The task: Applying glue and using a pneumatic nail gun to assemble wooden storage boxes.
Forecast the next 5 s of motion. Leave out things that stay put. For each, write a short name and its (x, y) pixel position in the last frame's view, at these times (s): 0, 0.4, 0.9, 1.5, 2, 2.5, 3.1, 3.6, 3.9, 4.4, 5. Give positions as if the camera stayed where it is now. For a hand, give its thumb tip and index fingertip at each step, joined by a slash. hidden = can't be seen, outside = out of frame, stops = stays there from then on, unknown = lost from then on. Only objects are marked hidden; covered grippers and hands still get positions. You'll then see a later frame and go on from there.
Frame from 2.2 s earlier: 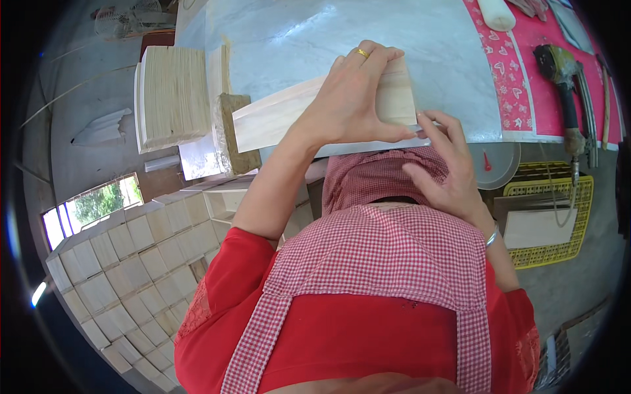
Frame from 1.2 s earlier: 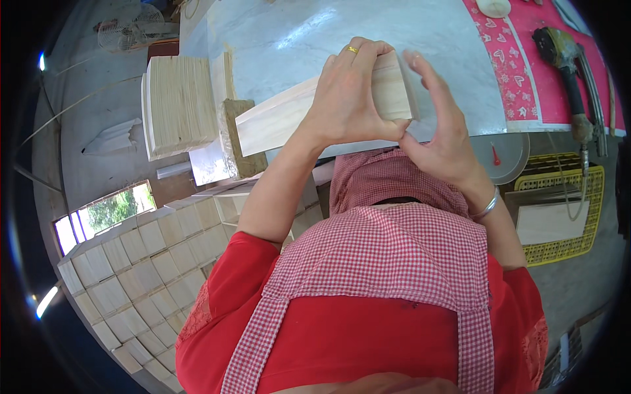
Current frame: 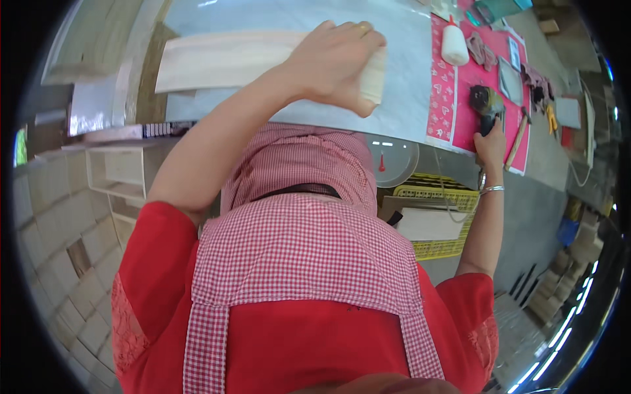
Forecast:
U-shaped wooden box frame: (271, 61) (278, 50) (283, 52) (281, 53) (281, 58) (278, 59) (306, 85) (304, 91) (322, 87) (335, 81) (337, 80)
pneumatic nail gun: (486, 108) (489, 111) (443, 115) (451, 104) (432, 46) (442, 47) (492, 109) (482, 115) stops
white glue bottle with red nozzle: (455, 43) (455, 43) (455, 43) (455, 43) (455, 43) (455, 43) (455, 43) (452, 37) (481, 51) (276, 75) (235, 79)
left hand: (361, 96)/(378, 45) (367, 102)/(374, 47) (372, 102)/(372, 54) (371, 105)/(371, 47) (371, 108)/(364, 51) (370, 109)/(364, 50) (313, 107)/(312, 99) (326, 112)/(327, 82) (331, 103)/(324, 61) (337, 123)/(334, 84) (338, 130)/(339, 92)
right hand: (477, 129)/(494, 120) (483, 133)/(492, 134) (461, 151)/(470, 111) (477, 132)/(482, 104) (461, 81)/(466, 57) (464, 82)/(473, 62) (486, 132)/(502, 115) (443, 43)/(469, 43) (481, 52)/(494, 63) (302, 76)/(336, 34) (261, 83)/(282, 36)

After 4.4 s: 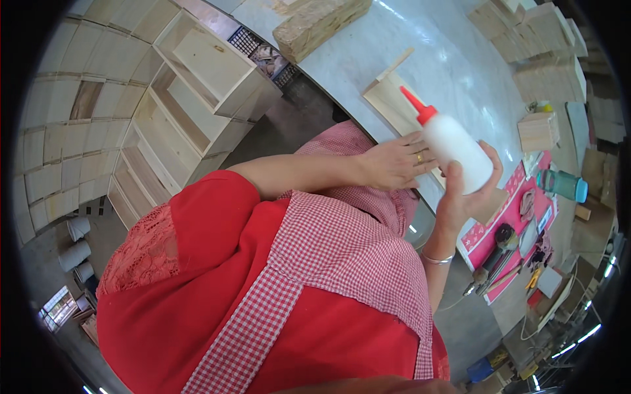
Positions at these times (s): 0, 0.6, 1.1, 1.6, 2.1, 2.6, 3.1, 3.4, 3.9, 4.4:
U-shaped wooden box frame: (424, 148) (423, 146) (424, 141) (425, 140) (416, 131) (413, 120) (413, 121) (415, 121) (426, 129) (426, 129)
white glue bottle with red nozzle: (455, 150) (437, 124) (451, 105) (459, 110) (519, 249) (506, 260) (522, 238) (514, 248) (525, 206) (520, 195)
left hand: (418, 187)/(438, 160) (413, 192)/(435, 167) (412, 192)/(435, 168) (412, 192)/(436, 168) (407, 150)/(433, 126) (401, 140)/(427, 115) (399, 140)/(426, 115) (400, 140)/(427, 115) (409, 118)/(428, 87) outside
right hand: (456, 159)/(487, 148) (435, 138)/(470, 123) (442, 119)/(480, 108) (446, 118)/(484, 108) (516, 264)/(524, 251) (493, 265)/(510, 255) (510, 232)/(527, 232) (503, 247)/(520, 244) (518, 202)/(521, 217) (517, 205)/(524, 213)

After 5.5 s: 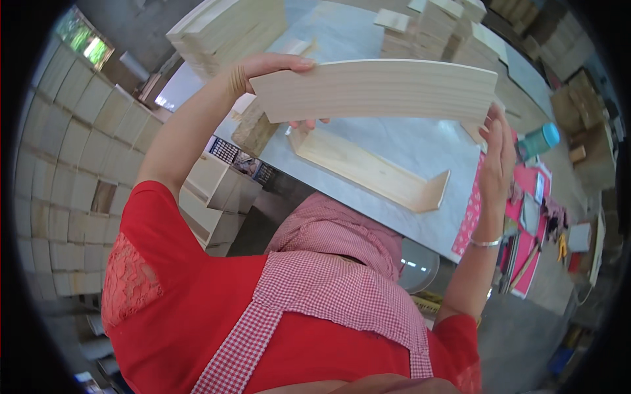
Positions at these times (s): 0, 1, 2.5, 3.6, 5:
U-shaped wooden box frame: (365, 169) (365, 169) (349, 181) (352, 178) (366, 177)
long striped wooden plank: (375, 90) (377, 138) (365, 155) (368, 156) (378, 159)
left hand: (314, 61)/(333, 98) (419, 188)/(454, 136) (400, 206)/(427, 163) (398, 206)/(424, 163) (397, 203)/(421, 157)
right hand: (494, 122)/(491, 106) (442, 183)/(430, 173) (397, 211)/(423, 171) (397, 212)/(420, 173) (400, 210)/(419, 195)

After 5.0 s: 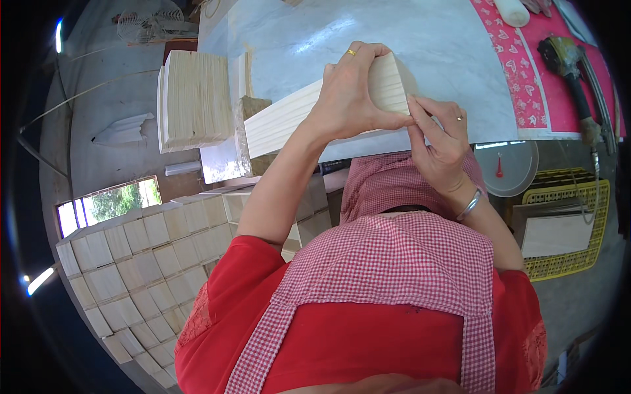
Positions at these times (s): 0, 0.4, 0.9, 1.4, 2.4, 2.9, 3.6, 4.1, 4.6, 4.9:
U-shaped wooden box frame: (337, 128) (336, 127) (338, 127) (340, 126) (325, 137) (318, 132) (325, 131) (327, 133) (322, 135) (336, 132)
pneumatic nail gun: (569, 71) (569, 71) (569, 71) (569, 71) (574, 58) (537, 62) (491, 73) (493, 68) (486, 67) (473, 17)
left hand: (405, 120)/(385, 53) (403, 124)/(385, 54) (403, 119)/(385, 53) (406, 121)/(389, 53) (427, 110)/(404, 44) (410, 97)/(375, 51) (415, 95)/(386, 53) (421, 100)/(397, 56) (416, 103)/(388, 58) (426, 105)/(393, 55)
right hand: (415, 125)/(410, 97) (413, 125)/(408, 99) (407, 147)/(415, 106) (392, 120)/(407, 62) (580, 86)/(586, 68) (549, 99)/(554, 74) (505, 117)/(500, 67) (511, 110)/(503, 60) (502, 110)/(496, 68) (498, 67)/(491, 28)

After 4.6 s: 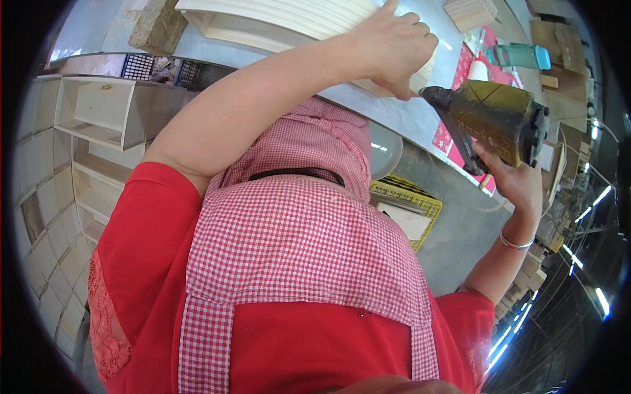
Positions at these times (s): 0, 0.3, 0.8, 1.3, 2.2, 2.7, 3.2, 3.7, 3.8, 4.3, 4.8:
U-shaped wooden box frame: (291, 41) (294, 48) (293, 49) (294, 49) (391, 84) (385, 81) (382, 84) (382, 83) (382, 83) (386, 88) (384, 92)
pneumatic nail gun: (490, 122) (502, 98) (498, 84) (501, 83) (528, 162) (518, 118) (494, 65) (477, 54) (484, 56) (532, 116) (483, 48)
long striped wooden plank: (311, 16) (307, 12) (305, 15) (306, 14) (422, 65) (412, 60) (408, 64) (406, 64) (406, 64) (417, 65) (409, 73)
left hand: (408, 87)/(420, 44) (400, 90)/(411, 41) (401, 92)/(410, 45) (410, 78)/(426, 41) (391, 137)/(402, 109) outside/(372, 15) (376, 12)/(364, 20) (366, 33)/(377, 10) (358, 62)/(378, 4) (361, 75)/(382, 9) (361, 77)/(382, 12)
right hand: (477, 144)/(485, 122) (487, 123)/(497, 105) (487, 104)/(495, 90) (491, 105)/(499, 93) (512, 176)/(517, 174) (505, 144)/(521, 124) (480, 98)/(493, 69) (464, 85)/(476, 57) (469, 88)/(481, 61) (524, 129)/(532, 124) (464, 82)/(474, 52)

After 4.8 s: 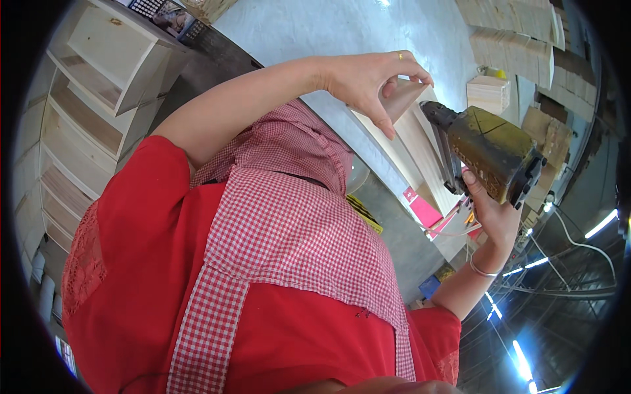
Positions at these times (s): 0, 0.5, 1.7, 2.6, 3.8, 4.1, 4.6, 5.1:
pneumatic nail gun: (487, 153) (487, 151) (490, 149) (500, 135) (480, 163) (476, 162) stops
long striped wooden plank: (424, 150) (422, 145) (424, 148) (431, 148) (438, 110) (436, 107) stops
left hand: (385, 136)/(428, 84) (418, 90)/(417, 94) (385, 134)/(428, 86) (387, 130)/(427, 83) (388, 103)/(411, 73) (386, 103)/(411, 72) (387, 105)/(409, 73) (384, 96)/(410, 73)
right hand: (462, 177)/(481, 156) (462, 177)/(480, 157) (462, 176)/(477, 156) (480, 158)/(497, 137) (457, 193)/(484, 161) (453, 190)/(476, 161) (455, 194)/(478, 161) (447, 187)/(468, 165)

